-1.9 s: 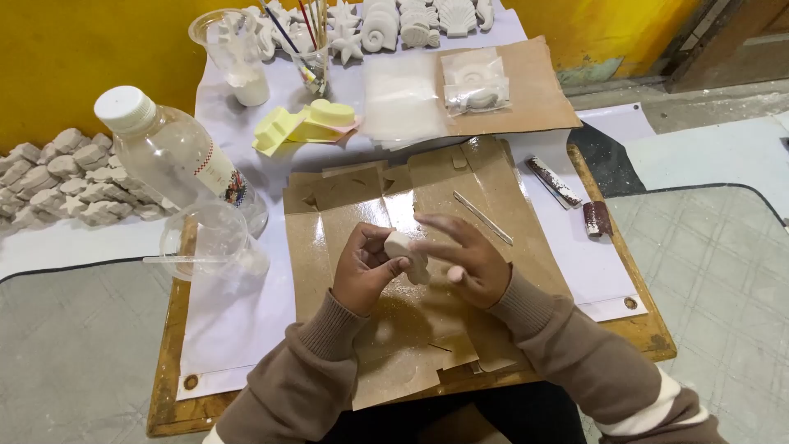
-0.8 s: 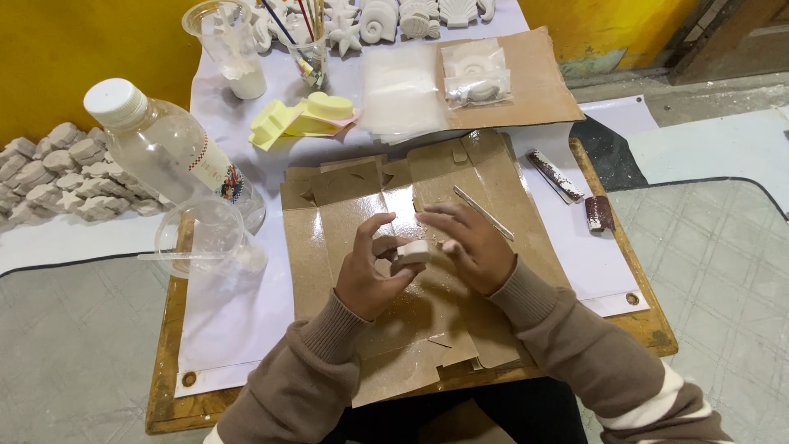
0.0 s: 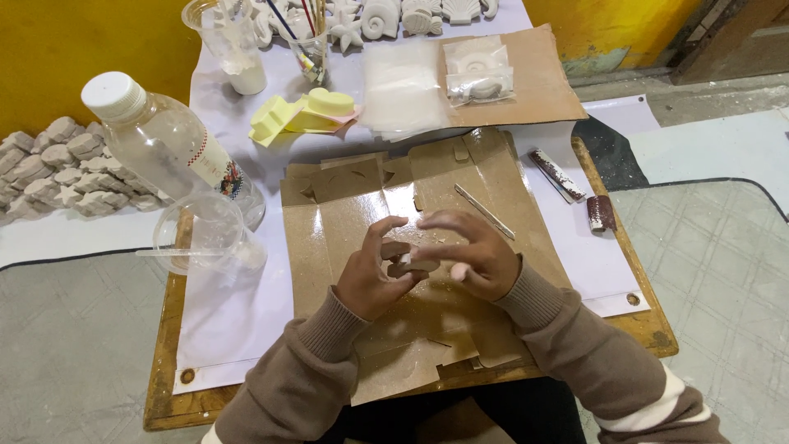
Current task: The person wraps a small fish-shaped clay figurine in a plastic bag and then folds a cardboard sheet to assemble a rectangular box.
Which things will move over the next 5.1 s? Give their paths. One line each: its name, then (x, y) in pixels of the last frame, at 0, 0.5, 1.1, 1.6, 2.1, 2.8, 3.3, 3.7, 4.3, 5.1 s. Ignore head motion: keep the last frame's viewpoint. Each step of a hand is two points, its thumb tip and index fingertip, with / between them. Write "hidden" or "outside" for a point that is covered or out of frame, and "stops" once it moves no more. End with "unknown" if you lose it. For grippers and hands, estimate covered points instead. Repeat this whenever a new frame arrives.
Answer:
white fish-shaped clay figurine: (413, 263) (415, 261) (410, 258) (415, 261) (410, 256) (402, 260) (406, 253) (395, 237) (390, 231) (396, 236)
left hand: (426, 273)/(404, 219) (423, 273)/(403, 219) (417, 269)/(392, 216) (421, 274)/(403, 223) (417, 269)/(391, 216) (421, 271)/(394, 214) (416, 267)/(381, 209) (394, 247)/(358, 205) (382, 227)/(382, 210) (353, 220)/(389, 217)
right hand: (461, 277)/(413, 252) (449, 255)/(421, 223) (442, 260)/(423, 253) (444, 240)/(451, 234) (466, 260)/(429, 228) (451, 285)/(415, 246) (449, 255)/(415, 221) (440, 263)/(416, 215) (426, 248)/(421, 197) (406, 273)/(390, 226)

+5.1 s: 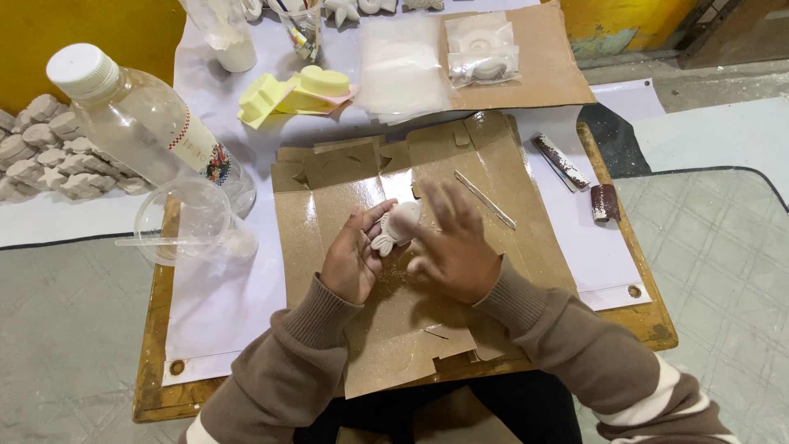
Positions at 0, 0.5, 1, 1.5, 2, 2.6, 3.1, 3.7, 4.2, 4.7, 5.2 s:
white fish-shaped clay figurine: (396, 227) (397, 227) (397, 227) (395, 227) (380, 212) (380, 209) (383, 221) (414, 237) (411, 232) (434, 199) (475, 172)
clear plastic bag: hidden hidden hidden hidden hidden (399, 71) (366, 139) (404, 335) (398, 320) (408, 294) (398, 293)
left hand: (351, 211)/(388, 206) (353, 208)/(391, 206) (404, 248)/(395, 205) (406, 248)/(392, 203) (385, 236)/(375, 192) (376, 219)/(379, 194) (331, 193)/(390, 201) (406, 238)/(417, 240) (407, 234)/(417, 236) (386, 215)/(397, 208) (401, 241)/(385, 204)
right hand: (406, 266)/(390, 217) (420, 244)/(422, 184) (417, 266)/(405, 204) (404, 266)/(399, 208) (445, 182)/(435, 164) (420, 90)/(415, 90) (411, 157)/(408, 160) (435, 327)/(398, 303) (417, 250)/(401, 216) (446, 204)/(453, 173) (485, 177)/(506, 136)

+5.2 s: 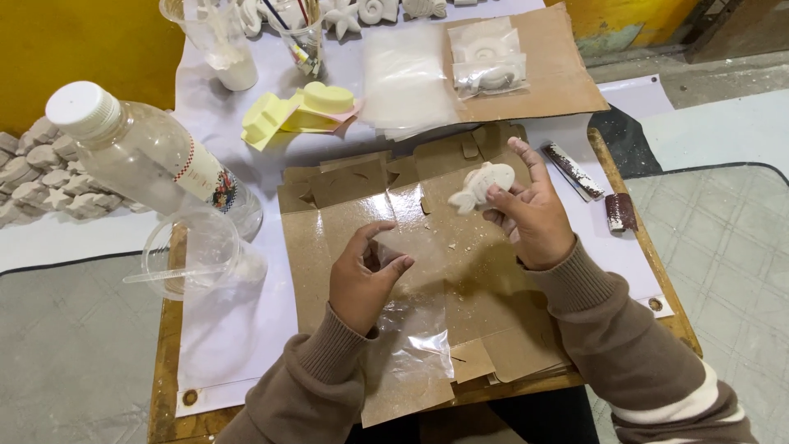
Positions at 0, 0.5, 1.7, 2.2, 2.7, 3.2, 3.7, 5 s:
white fish-shaped clay figurine: (483, 186) (474, 206) (447, 242) (439, 250) (429, 253) (424, 248) (427, 244) (427, 260)
clear plastic bag: (409, 314) (417, 318) (410, 320) (410, 326) (412, 329) (413, 332) (421, 328) (420, 323)
left hand: (411, 261)/(392, 223) (417, 264)/(404, 229) (409, 259)/(390, 224) (413, 260)/(407, 224) (426, 267)/(414, 223) (409, 249)/(402, 225) (398, 239)/(400, 233) (418, 254)/(412, 228)
right hand: (494, 192)/(513, 148) (482, 214)/(493, 168) (446, 250)/(434, 219) (443, 256)/(436, 228) (432, 258)/(426, 232) (427, 262)/(414, 220) (436, 248)/(426, 218) (434, 248)/(421, 236)

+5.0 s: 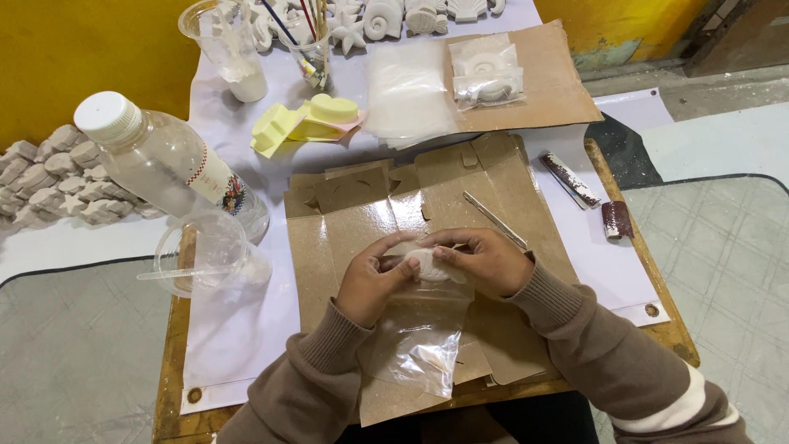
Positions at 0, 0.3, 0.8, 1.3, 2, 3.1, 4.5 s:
white fish-shaped clay figurine: (427, 263) (416, 242) (436, 267) (430, 282) (413, 254) (420, 263) (418, 251)
clear plastic bag: (419, 323) (418, 311) (430, 320) (423, 320) (410, 312) (429, 313) (420, 304)
left hand: (417, 256)/(412, 232) (395, 238)/(393, 228) (419, 257)/(417, 246) (406, 248)/(405, 251) (405, 249)/(391, 222) (380, 237)/(384, 240) (410, 255)/(400, 228)
right hand: (433, 251)/(421, 240) (449, 231)/(439, 221) (437, 242)/(430, 238) (434, 269)/(423, 262) (437, 243)/(430, 225) (434, 258)/(428, 239) (435, 241)/(431, 209)

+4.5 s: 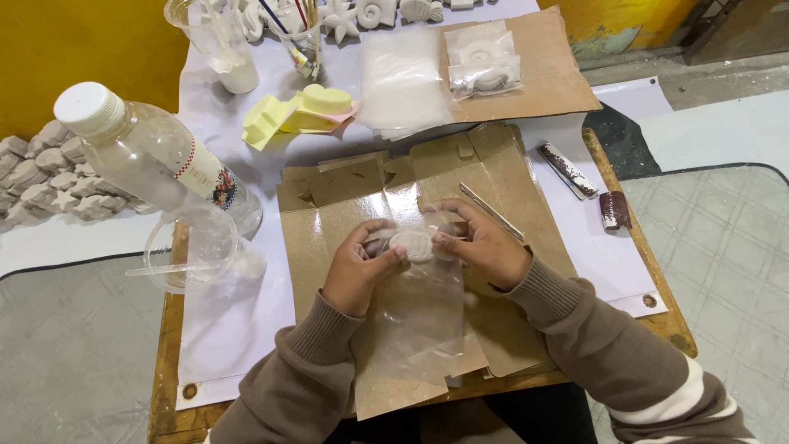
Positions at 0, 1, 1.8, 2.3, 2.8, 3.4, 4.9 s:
white fish-shaped clay figurine: (414, 245) (421, 260) (456, 298) (462, 304) (467, 315) (460, 300) (411, 247)
clear plastic bag: (417, 298) (424, 309) (451, 310) (461, 280) (474, 262) (456, 240) (390, 190)
left hand: (406, 249)/(396, 222) (429, 272)/(418, 230) (455, 306)/(455, 282) (459, 317)/(463, 295) (458, 312)/(463, 298) (437, 269)/(451, 261) (418, 257)/(412, 228)
right hand: (431, 235)/(427, 203) (432, 241)/(428, 235) (454, 223)/(452, 223) (479, 200)/(475, 202) (495, 175)/(495, 182) (513, 161)/(528, 123) (437, 226)/(430, 223)

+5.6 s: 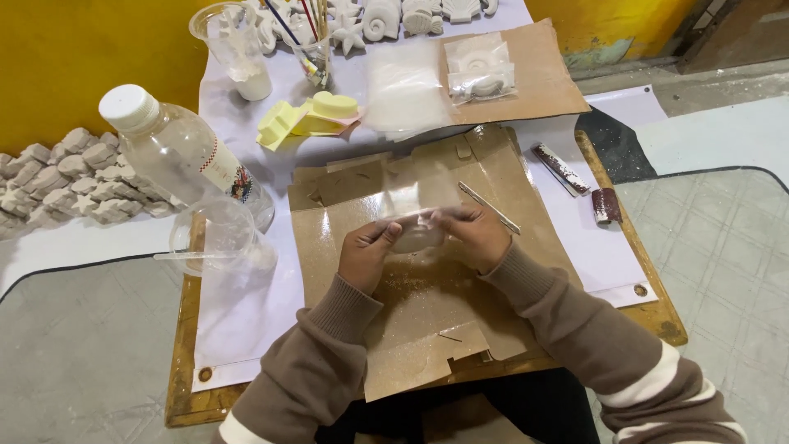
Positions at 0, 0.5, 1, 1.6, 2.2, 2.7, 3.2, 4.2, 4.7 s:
white fish-shaped clay figurine: (415, 237) (408, 238) (420, 256) (415, 242) (424, 256) (425, 259) (422, 255) (419, 250) (417, 246)
clear plastic bag: (415, 203) (416, 216) (447, 204) (441, 200) (434, 247) (430, 250) (422, 215) (421, 236) (420, 232)
left hand: (398, 222)/(407, 219) (392, 219)/(402, 216) (412, 236)/(423, 230) (395, 222)/(406, 221) (417, 243)/(415, 237) (394, 229)/(395, 227) (391, 225)/(395, 228) (396, 224)/(398, 224) (387, 219)/(395, 216)
right hand: (429, 220)/(428, 221) (434, 226)/(419, 218) (530, 169)/(505, 152) (431, 221)/(425, 218) (440, 227)/(433, 216) (439, 227)/(428, 219) (458, 201)/(448, 197) (446, 229)/(446, 208) (445, 220)/(435, 213)

